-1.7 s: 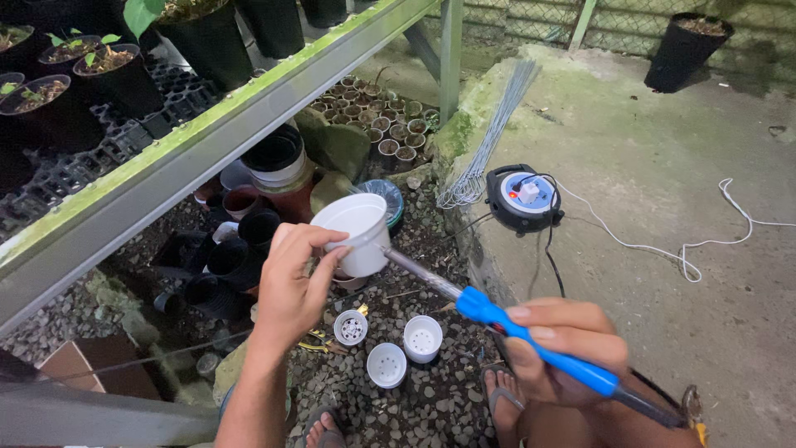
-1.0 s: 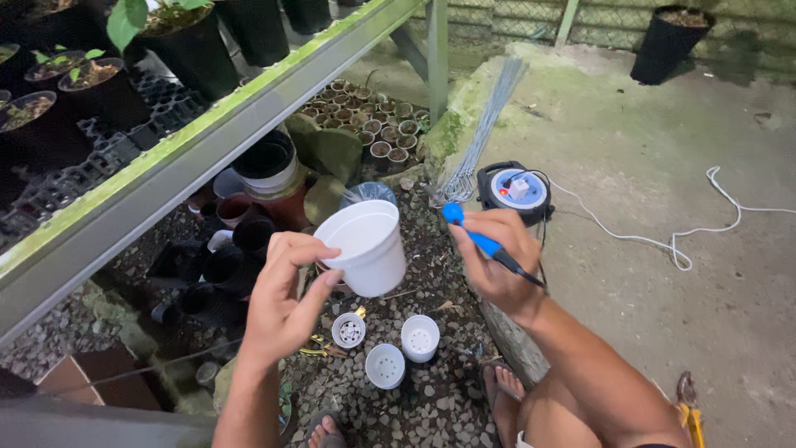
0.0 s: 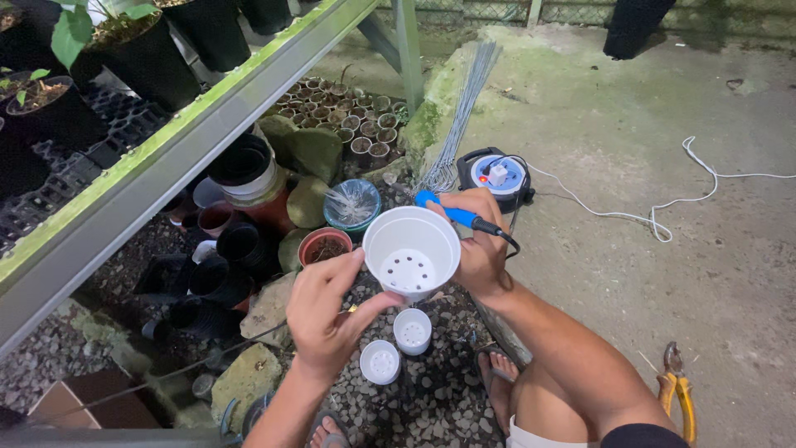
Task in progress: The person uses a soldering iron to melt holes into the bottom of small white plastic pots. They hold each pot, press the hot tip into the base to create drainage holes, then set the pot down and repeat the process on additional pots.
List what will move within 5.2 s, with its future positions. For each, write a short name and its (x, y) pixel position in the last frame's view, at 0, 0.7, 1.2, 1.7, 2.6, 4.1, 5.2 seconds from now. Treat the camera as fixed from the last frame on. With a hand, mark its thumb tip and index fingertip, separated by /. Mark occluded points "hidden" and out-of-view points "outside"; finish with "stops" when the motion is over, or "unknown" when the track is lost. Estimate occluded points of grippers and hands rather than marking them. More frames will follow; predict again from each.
blue soldering iron: (450, 212) (465, 202) (482, 187) (453, 293) (470, 331) (453, 311) (448, 310)
small white plastic pot: (412, 254) (322, 224) (310, 229) (330, 237) (315, 225) stops
left hand: (398, 302)/(359, 253) (341, 250)/(308, 213) (339, 263)/(308, 217) (353, 282)/(314, 218) (336, 251)/(301, 218) (347, 254)/(302, 230) (347, 252)/(299, 230)
right hand: (424, 212)/(445, 198) (446, 195)/(462, 189) (476, 182)/(491, 179) (458, 318)/(486, 303) (487, 349)/(525, 341) (466, 334)/(494, 322) (459, 333)/(486, 323)

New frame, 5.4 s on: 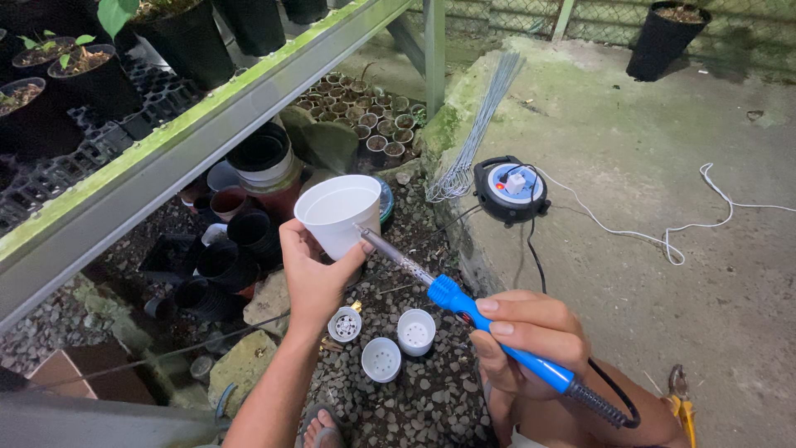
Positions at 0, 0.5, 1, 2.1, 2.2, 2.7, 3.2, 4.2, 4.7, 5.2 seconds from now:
blue soldering iron: (473, 311) (470, 308) (537, 231) (525, 177) (529, 174) (467, 191) (533, 242) (478, 305) stops
small white plastic pot: (341, 217) (341, 216) (332, 210) (344, 230) (347, 236) (365, 237) (345, 227) (336, 221) stops
left hand: (367, 245)/(320, 218) (367, 244)/(319, 218) (330, 227)/(336, 203) (369, 282)/(344, 214) (372, 287)/(347, 216) (390, 287)/(352, 212) (380, 269)/(330, 211) (365, 250)/(323, 208) stops
right hand: (480, 334)/(511, 325) (480, 330)/(512, 321) (551, 237)/(578, 235) (535, 175)/(548, 173) (553, 171)/(562, 167) (496, 181)/(491, 177) (563, 249)/(577, 240) (491, 324)/(525, 313) (488, 324)/(522, 312) (483, 322)/(514, 311)

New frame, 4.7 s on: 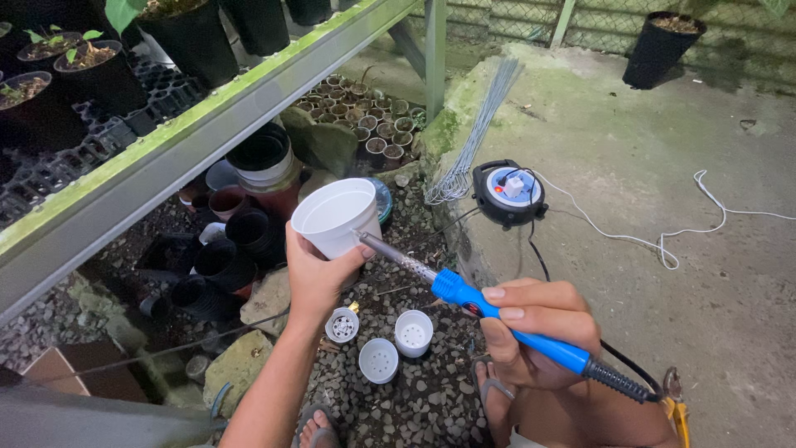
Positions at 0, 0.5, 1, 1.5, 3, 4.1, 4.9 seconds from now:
blue soldering iron: (478, 302) (474, 301) (471, 300) (469, 298) (486, 197) stops
small white plastic pot: (337, 219) (338, 219) (337, 219) (337, 220) (360, 301) (363, 337) (369, 325)
left hand: (368, 247)/(324, 208) (369, 245)/(324, 208) (368, 245)/(323, 209) (368, 245)/(324, 211) (387, 351)/(338, 274) (374, 400)/(356, 300) (397, 371)/(343, 302)
right hand: (489, 321)/(523, 310) (484, 320)/(515, 309) (480, 318)/(512, 309) (477, 315)/(507, 306) (495, 187)/(501, 186) stops

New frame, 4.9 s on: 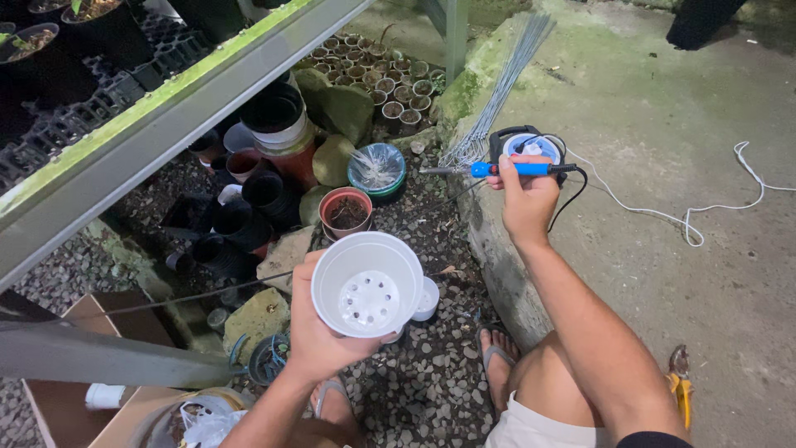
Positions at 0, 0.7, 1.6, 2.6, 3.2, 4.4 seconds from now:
small white plastic pot: (367, 285) (368, 297) (368, 315) (327, 268) (313, 277) outside
left hand: (392, 330)/(342, 262) (385, 317)/(331, 265) (384, 321)/(324, 307) (309, 300)/(328, 244) (288, 300)/(324, 240) outside

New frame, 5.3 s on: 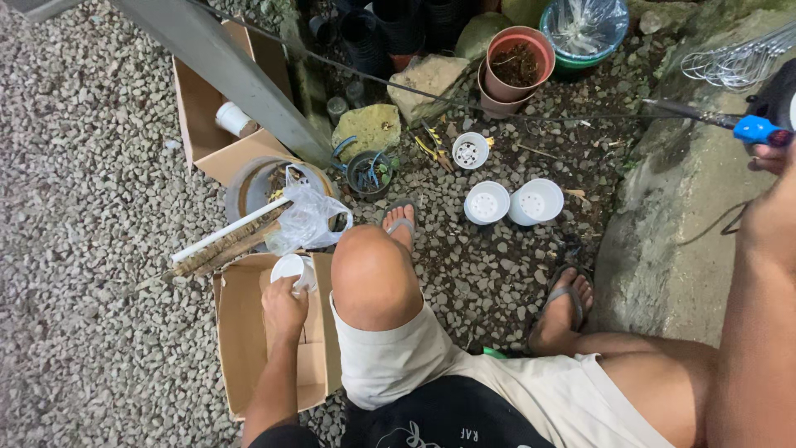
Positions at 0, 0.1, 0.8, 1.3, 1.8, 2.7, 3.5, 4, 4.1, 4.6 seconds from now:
blue soldering iron: (766, 133) (765, 132) (763, 135) (734, 134) (744, 146) (727, 144) (688, 128) (682, 124) (719, 123) outside
small white plastic pot: (486, 203) (486, 203) (486, 203) (486, 203) (486, 203) (483, 204) (606, 213) (595, 194) (583, 167) (566, 89)
left hand: (312, 273)/(299, 258) (316, 274)/(298, 253) (310, 273)/(300, 257) (421, 189)/(426, 172) (469, 181)/(469, 176) (468, 175)/(467, 172) (556, 215)/(567, 196) (566, 238)/(567, 175) (553, 203)/(559, 164) (541, 148)/(530, 72)
right hand: outside/(770, 118) outside/(768, 114) outside/(786, 124) (757, 128)/(771, 135) (763, 143)/(777, 149) (740, 140)/(749, 144) (693, 120)/(704, 126) (688, 119)/(700, 122) (721, 118)/(735, 119) outside

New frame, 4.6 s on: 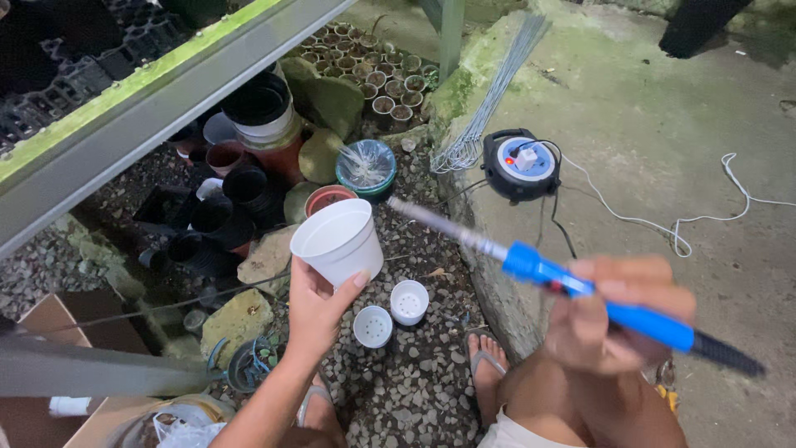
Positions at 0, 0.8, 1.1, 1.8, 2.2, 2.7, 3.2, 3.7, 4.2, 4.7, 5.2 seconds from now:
blue soldering iron: (560, 280) (516, 332) (522, 327) (519, 322) (510, 329) (508, 328) (510, 329) (503, 327) stops
small white plastic pot: (340, 244) (332, 241) (333, 226) stops
left hand: (366, 275)/(328, 228) (362, 270)/(323, 223) (363, 257)/(319, 208) (363, 256)/(317, 211) (363, 263)/(320, 218) stops
right hand: (584, 294)/(615, 283) (534, 355)/(568, 343) (545, 349)/(579, 339) (542, 353)/(576, 337) (526, 359)/(563, 346) (525, 341)/(566, 342) (523, 337)/(567, 357) (523, 344)/(559, 344) (523, 351)/(560, 346) stops

